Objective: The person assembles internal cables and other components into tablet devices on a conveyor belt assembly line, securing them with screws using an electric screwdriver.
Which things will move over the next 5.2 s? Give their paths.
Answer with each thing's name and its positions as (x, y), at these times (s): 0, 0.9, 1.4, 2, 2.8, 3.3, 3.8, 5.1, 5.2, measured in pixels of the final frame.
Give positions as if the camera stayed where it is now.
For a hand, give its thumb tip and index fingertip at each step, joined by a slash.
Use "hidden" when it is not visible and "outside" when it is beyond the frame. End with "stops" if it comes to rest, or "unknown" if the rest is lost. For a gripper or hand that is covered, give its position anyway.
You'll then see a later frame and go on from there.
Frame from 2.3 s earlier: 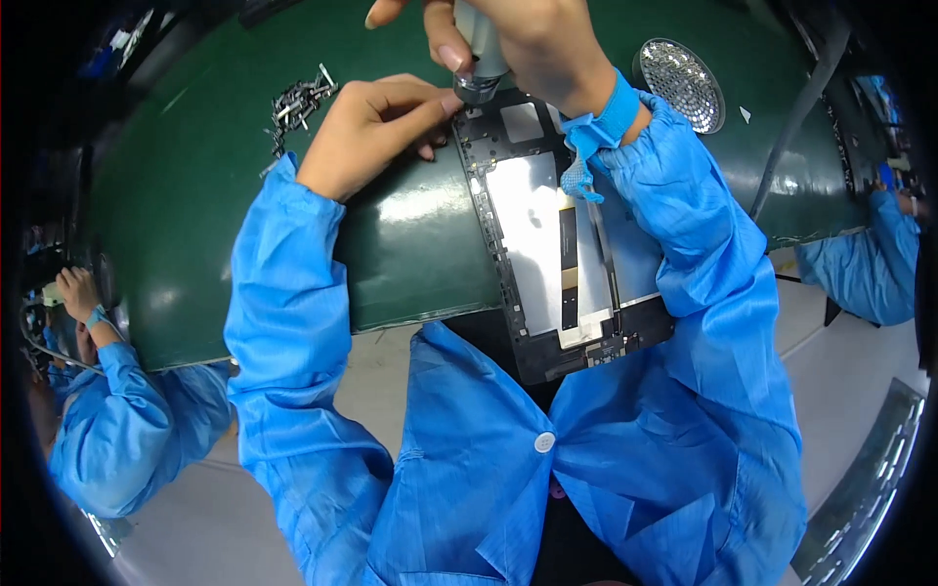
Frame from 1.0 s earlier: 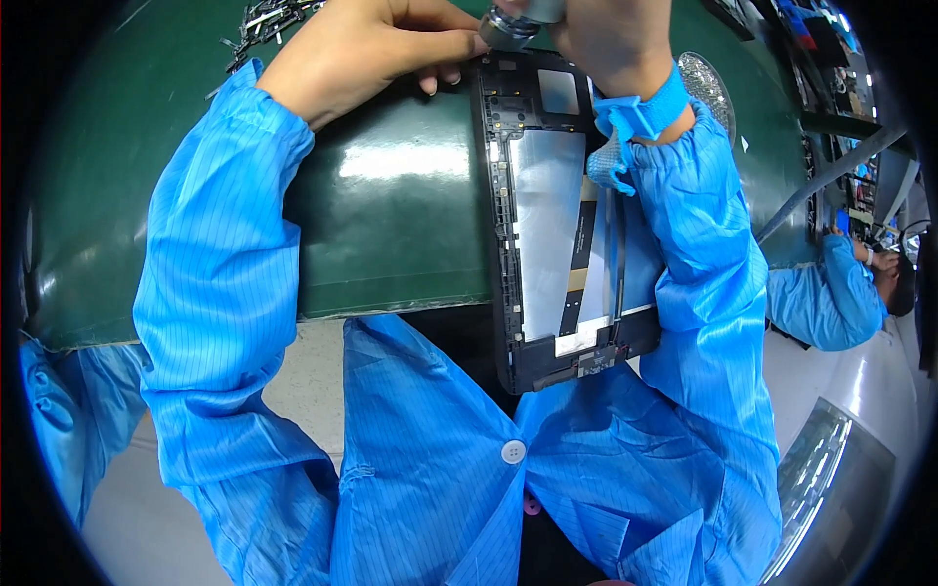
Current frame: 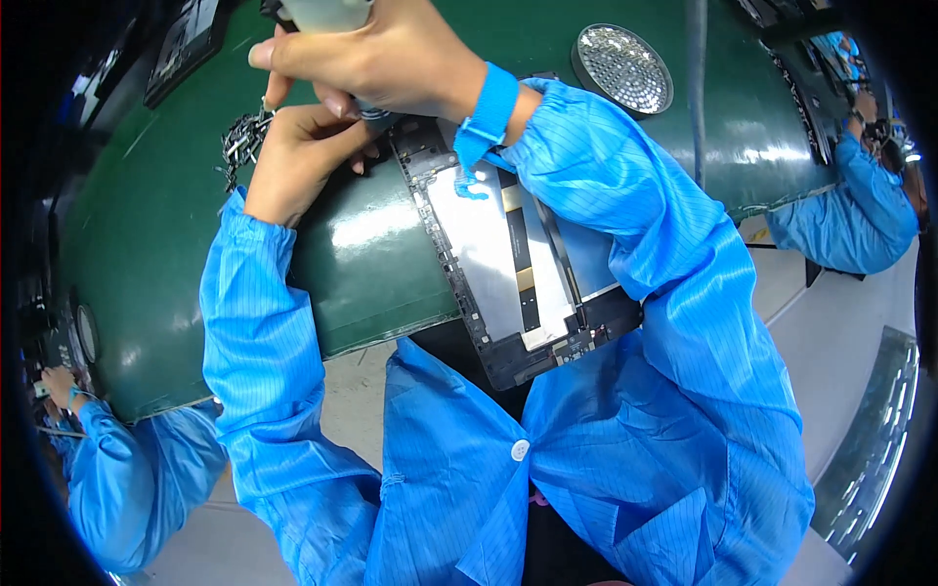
electric screwdriver: (331, 18) outside outside outside outside outside (673, 14) (665, 26) (660, 25)
open black tablet chassis: (516, 249) (478, 212) (423, 25) (230, 32) stops
open black tablet chassis: (185, 44) (185, 44) (185, 44) outside outside (299, 39) (440, 179) stops
left hand: (373, 128)/(377, 131) (540, 353)/(536, 295) (436, 108)/(438, 47) outside (173, 23)/(171, 28) (222, 72)/(198, 74) (555, 71)/(523, 33) (594, 97)/(591, 59) (596, 93)/(591, 57)
right hand: (260, 64)/(268, 75) outside outside outside outside outside outside outside outside

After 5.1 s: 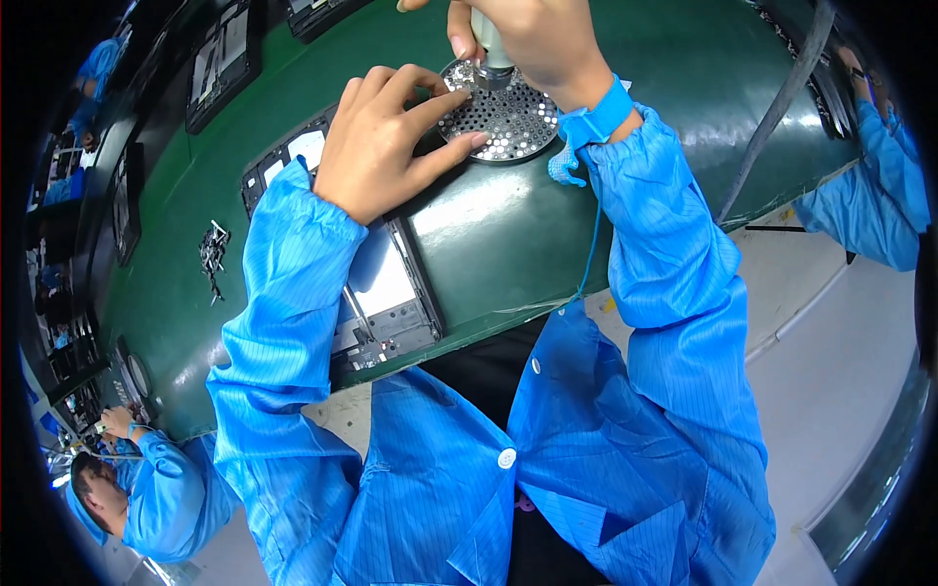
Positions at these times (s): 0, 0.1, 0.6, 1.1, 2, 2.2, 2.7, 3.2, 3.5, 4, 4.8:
electric screwdriver: (492, 35) (488, 36) (475, 34) (481, 31) outside outside (188, 93) (216, 77) (223, 62) (257, 102) (225, 212)
open black tablet chassis: (359, 249) (359, 249) (359, 249) (359, 249) (359, 249) (348, 245) (429, 282) (433, 281) (433, 281) (433, 281) (433, 291)
small black flex cable: hidden hidden hidden hidden hidden hidden hidden hidden (221, 234) (287, 198) (309, 207)
left hand: (474, 144)/(462, 96) (477, 137)/(463, 93) (474, 119)/(462, 103) (472, 119)/(466, 108) (214, 157)/(222, 146) (248, 168)/(264, 155) (293, 215)/(305, 202) (228, 235)/(219, 233) (234, 233)/(224, 229) (274, 221)/(281, 204) (296, 227)/(304, 209)
right hand: outside outside outside outside outside/(385, 1) (324, 29)/(321, 42) (183, 144)/(190, 155) (202, 125)/(204, 130) (205, 121)/(207, 130) (209, 121)/(214, 134) (160, 185)/(172, 197)

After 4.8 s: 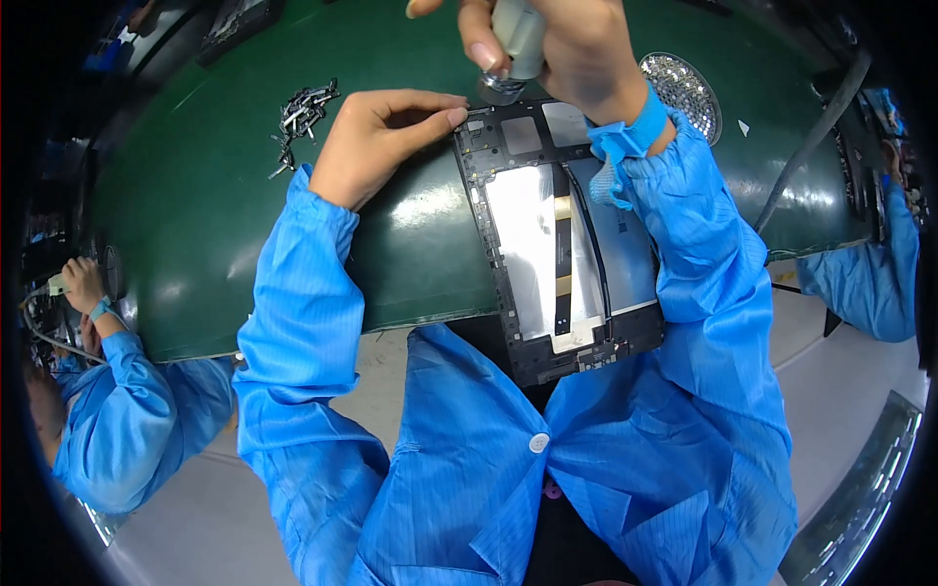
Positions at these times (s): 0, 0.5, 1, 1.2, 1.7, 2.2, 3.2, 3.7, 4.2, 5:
electric screwdriver: (517, 37) (456, 95) (445, 130) (446, 130) (451, 130) (452, 116) (727, 5) (766, 62) (755, 44) (708, 59)
open black tablet chassis: (560, 242) (572, 241) (568, 240) (574, 240) (571, 243) (565, 251) (492, 86) outside stops
open black tablet chassis: hidden hidden hidden hidden hidden hidden (182, 50) (182, 50) (289, 2) (444, 114)
left hand: (456, 120)/(459, 109) (441, 116)/(452, 107) (451, 116)/(459, 116) (458, 114)/(465, 114) (444, 119)/(450, 118) (430, 119)/(440, 112) (475, 197)/(472, 130) outside (280, 4)/(267, 37) (373, 152)/(347, 132)
right hand: outside outside/(385, 18) outside/(384, 25) outside/(393, 22) (346, 33)/(348, 43) (347, 34)/(363, 65) outside (725, 45)/(717, 28) (715, 34)/(703, 33) (680, 14)/(664, 18)

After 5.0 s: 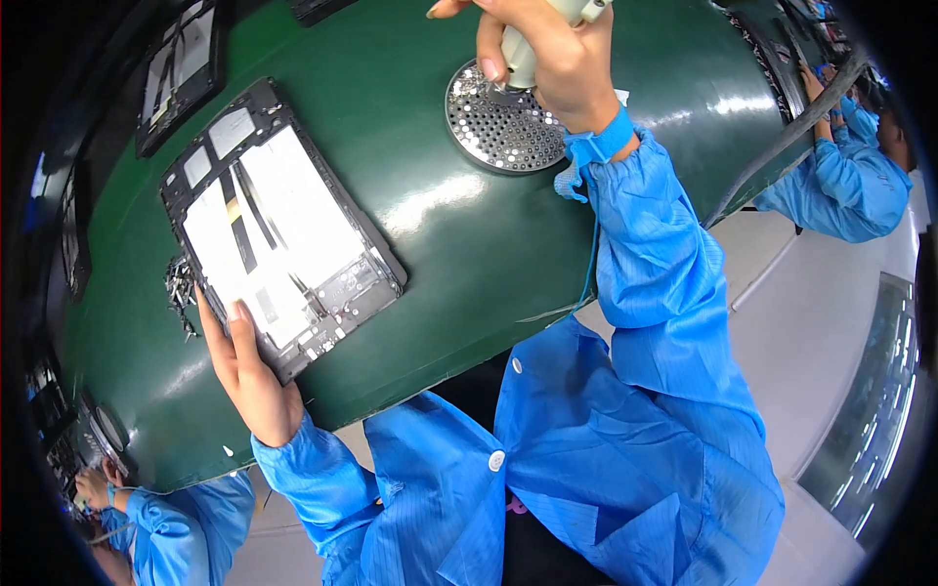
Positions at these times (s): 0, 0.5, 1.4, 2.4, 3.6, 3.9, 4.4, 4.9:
electric screwdriver: (545, 26) (527, 44) (554, 11) outside outside (433, 33) (238, 270) (283, 267)
open black tablet chassis: (278, 227) (279, 231) (281, 240) (363, 322) (357, 320) (368, 320) (431, 343) (432, 344)
small black flex cable: hidden hidden hidden (194, 315) (250, 195) (263, 195) (335, 223) (336, 216)
right hand: outside outside/(458, 4) outside (437, 9)/(392, 14) (331, 68)/(300, 57) (328, 78)/(290, 88) (144, 240)/(165, 243) (168, 217)/(189, 220)

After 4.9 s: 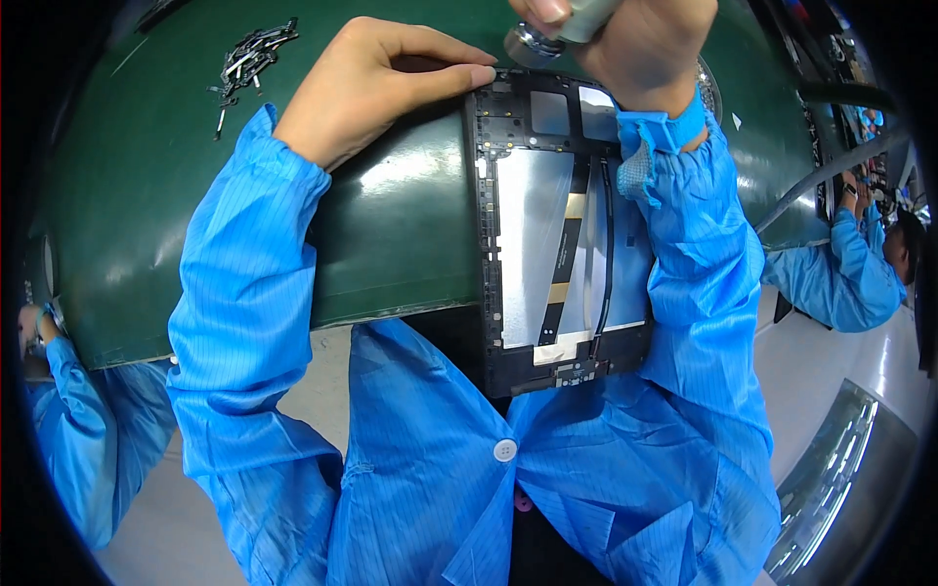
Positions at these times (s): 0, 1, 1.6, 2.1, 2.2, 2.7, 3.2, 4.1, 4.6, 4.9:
electric screwdriver: (569, 22) (504, 49) (490, 51) (491, 45) (487, 47) outside outside outside outside outside
open black tablet chassis: (563, 234) (552, 236) (550, 239) (560, 241) (559, 243) (572, 265) (566, 273) (565, 277) (562, 290) (561, 273)
left hand: (480, 77)/(483, 62) (458, 71)/(462, 58) (437, 72)/(441, 60) (440, 72)/(445, 64) (446, 74)/(448, 66) (413, 72)/(416, 56) (396, 65)/(407, 44) (404, 68)/(417, 54) (416, 74)/(413, 73) (412, 66)/(403, 69)

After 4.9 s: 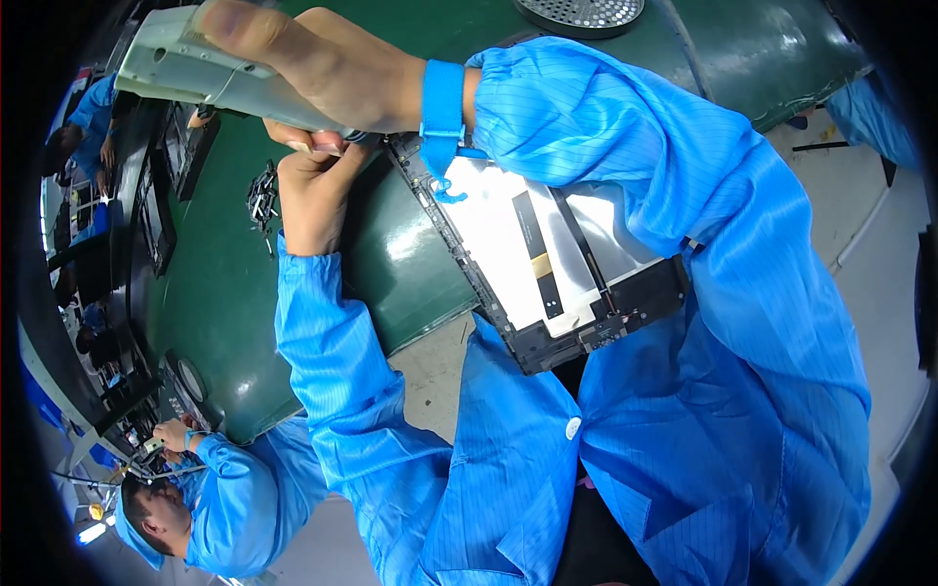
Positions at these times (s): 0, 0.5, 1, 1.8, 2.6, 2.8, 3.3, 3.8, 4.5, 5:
electric screwdriver: (220, 73) (229, 73) (240, 66) (239, 78) (197, 91) (201, 93) (360, 61) outside outside outside
open black tablet chassis: (536, 246) (543, 241) (546, 239) (550, 237) (555, 235) (557, 232) (547, 216) (554, 195) (280, 337) (290, 286)
left hand: (362, 142)/(363, 145) (365, 140)/(366, 141) (366, 139)/(366, 140) (370, 135)/(369, 138) (366, 138)/(369, 139) (366, 135)/(370, 136) (378, 131)/(380, 115) (527, 285)/(438, 288) (266, 393)/(263, 383) (174, 230)/(172, 268)
right hand: (217, 42)/(253, 141) (223, 19)/(269, 132) outside/(268, 128) (217, 23)/(242, 126) (217, 178)/(265, 140) (224, 176)/(266, 141) (193, 38)/(226, 53) outside outside outside

